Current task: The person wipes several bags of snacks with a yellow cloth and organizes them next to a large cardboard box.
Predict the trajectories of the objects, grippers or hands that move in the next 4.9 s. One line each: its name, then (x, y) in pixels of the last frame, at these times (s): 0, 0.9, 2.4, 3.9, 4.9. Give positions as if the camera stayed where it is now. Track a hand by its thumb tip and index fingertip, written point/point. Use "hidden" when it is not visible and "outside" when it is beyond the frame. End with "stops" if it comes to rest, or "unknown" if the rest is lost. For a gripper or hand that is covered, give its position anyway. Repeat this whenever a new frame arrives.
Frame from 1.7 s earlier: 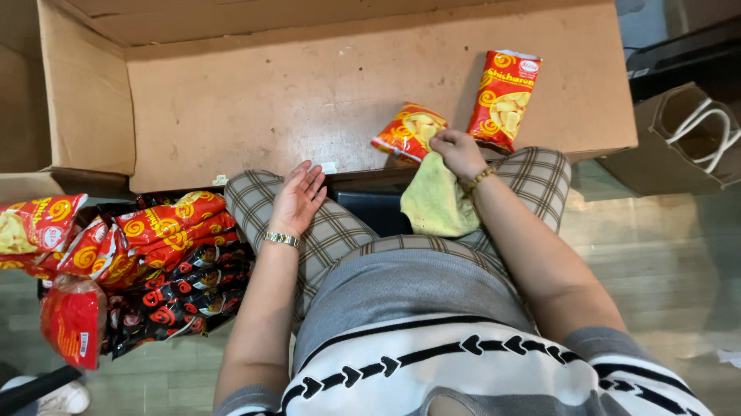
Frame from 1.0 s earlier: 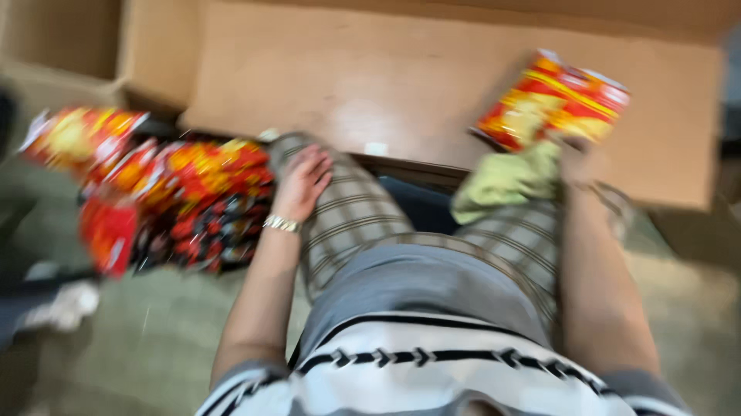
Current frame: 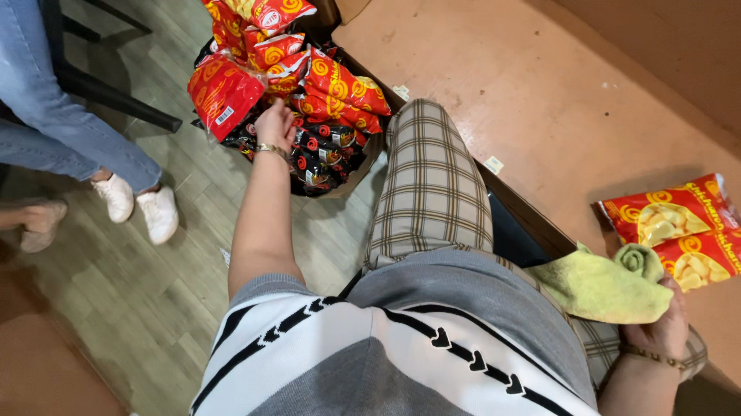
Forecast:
yellow cloth: (602, 287) (601, 285) (588, 259) (702, 315) (644, 338)
large red and clear Slers chicharon bag: (226, 95) (211, 91) (573, 164) (671, 210) (696, 217)
left hand: (282, 100)/(288, 107) (213, 79)/(221, 83) (585, 153)/(585, 177) (549, 241)/(578, 226) (565, 252)/(597, 223)
right hand: (663, 280)/(659, 276) (648, 283)/(661, 290) (649, 242)/(659, 233) outside (711, 335)/(698, 301)

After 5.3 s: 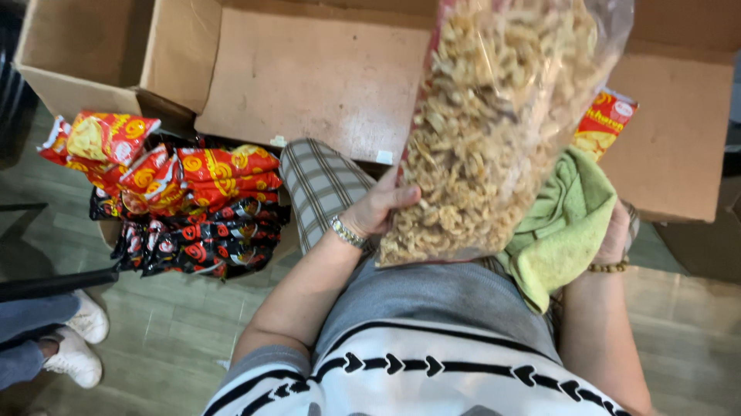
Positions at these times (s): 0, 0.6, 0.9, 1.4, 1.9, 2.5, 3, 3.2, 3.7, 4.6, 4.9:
yellow cloth: (558, 225) (527, 172) (443, 187) (469, 182) (464, 176) (479, 156) (480, 166) (563, 128) (620, 75) (648, 134) (530, 139)
large red and clear Slers chicharon bag: (500, 127) (454, 111) (445, 64) (471, 69) (500, 73) (536, 63) (524, 62) (492, 93) (485, 120) (473, 108) (492, 92)
left hand: (422, 202)/(445, 161) (401, 154)/(436, 129) (422, 148)/(442, 136) (428, 152)/(438, 127) (419, 159)/(435, 130) (440, 193)/(459, 150) (450, 209)/(467, 156) (443, 228)/(463, 164) (426, 243)/(452, 181) (398, 216)/(427, 162) (425, 204)/(444, 152)
right hand: (604, 194)/(579, 168) (499, 228)/(593, 157) (414, 259)/(424, 237) (447, 238)/(469, 223) (445, 225)/(437, 214) (460, 217)/(443, 191) (457, 204)/(453, 184) (599, 101)/(675, 45) (669, 3)/outside (706, 116)/outside (499, 207)/(534, 170)

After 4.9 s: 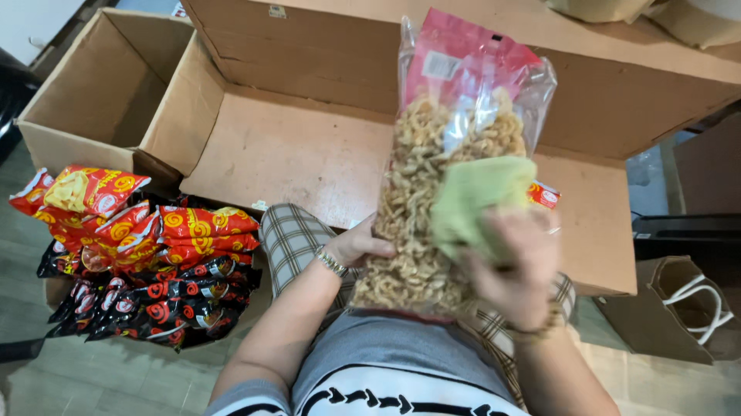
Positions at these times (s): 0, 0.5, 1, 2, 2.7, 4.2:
yellow cloth: (480, 202) (473, 181) (549, 182) hidden (451, 229) (435, 208)
large red and clear Slers chicharon bag: (452, 171) (452, 165) (462, 177) (479, 164) (438, 160) (466, 165)
left hand: (399, 260)/(414, 217) (412, 262)/(425, 220) (409, 269)/(426, 224) (441, 203)/(445, 168) (427, 174)/(463, 185) (360, 203)/(406, 217)
right hand: (461, 256)/(485, 225) (455, 217)/(471, 194) (540, 191)/(565, 168) (533, 224)/(490, 199) (423, 279)/(440, 242) (406, 243)/(394, 236)

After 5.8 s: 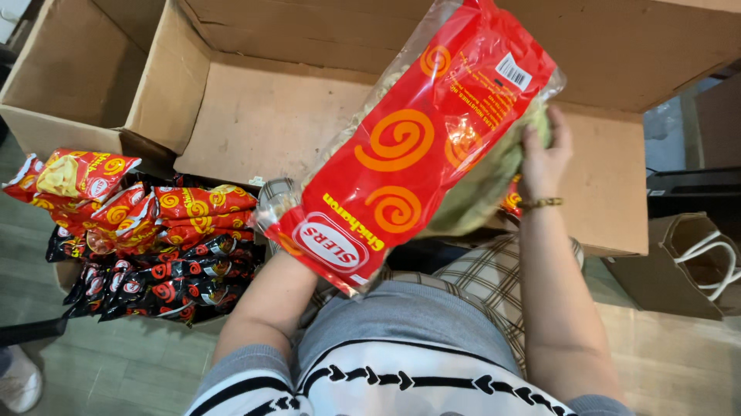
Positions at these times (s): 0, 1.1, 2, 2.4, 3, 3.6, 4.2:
yellow cloth: (492, 179) (355, 197) stops
large red and clear Slers chicharon bag: (411, 144) (397, 122) (419, 134) (419, 136) (422, 132) (425, 137) (431, 142)
left hand: (361, 140)/(418, 164) (292, 100)/(359, 76) (376, 79)/(404, 78) (376, 80)/(408, 78) (382, 82)/(408, 75) (384, 82)/(413, 73) (393, 82)/(420, 73)
right hand: (531, 127)/(555, 109) (472, 217)/(476, 211) (442, 252)/(442, 215) (442, 255)/(441, 218) (442, 259)/(439, 222) (444, 271)/(438, 235) (441, 282)/(433, 247)

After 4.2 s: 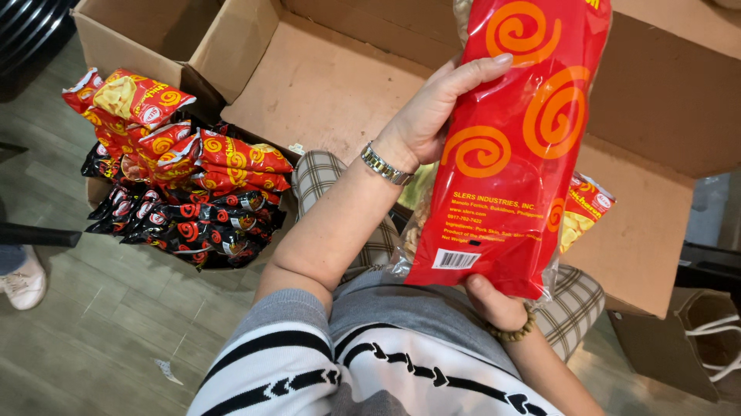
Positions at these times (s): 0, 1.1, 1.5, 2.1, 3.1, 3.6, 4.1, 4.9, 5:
yellow cloth: (417, 187) (417, 187) (417, 187) hidden (554, 255) (618, 255) (625, 273) (597, 262) (594, 262)
large red and clear Slers chicharon bag: (509, 144) (476, 132) (474, 137) (465, 142) (458, 143) (459, 143) (462, 144) (468, 143) (469, 142)
left hand: (505, 72)/(524, 72) (466, 85)/(479, 83) (462, 89)/(476, 87) (453, 94)/(470, 92) (444, 101)/(456, 96) (446, 101)/(461, 101) (450, 98)/(464, 94) (459, 106)/(465, 96) (462, 106)/(467, 96)
right hand: (473, 285)/(471, 250) (496, 192)/(489, 192) (501, 170)/(504, 145) (504, 224)/(490, 212) (643, 317)/(620, 283) (693, 276)/(654, 246) (701, 267)/(709, 243) (609, 202)/(607, 230) (588, 199)/(606, 235)

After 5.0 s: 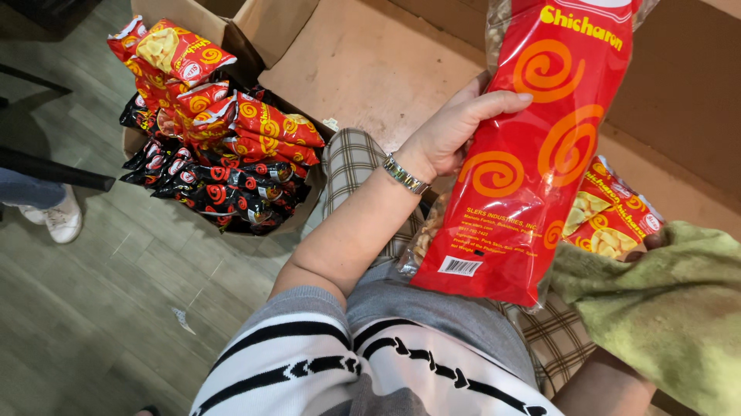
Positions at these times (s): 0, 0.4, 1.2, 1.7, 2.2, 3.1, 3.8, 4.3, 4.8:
yellow cloth: (660, 306) (660, 306) (622, 282) (641, 262) (655, 220) (682, 202) (637, 225) outside (710, 216)
large red and clear Slers chicharon bag: (527, 148) (529, 152) (532, 153) (527, 157) (570, 141) (597, 160) (586, 179) (563, 186) (554, 181)
left hand: (528, 107)/(532, 95) (531, 111)/(536, 99) (532, 117)/(532, 99) (527, 122)/(532, 105) (538, 150)/(548, 120) (529, 219)/(552, 161) (514, 226)/(538, 180) (501, 222)/(500, 188) (503, 228)/(522, 177)
right hand: (649, 227)/(665, 271) (605, 277)/(633, 269) (649, 257)/(663, 253) (669, 265)/(694, 256) (545, 248)/(611, 214) (606, 215)/(621, 216) (580, 226)/(577, 211) (691, 203)/(727, 190) (623, 211)/(685, 194)

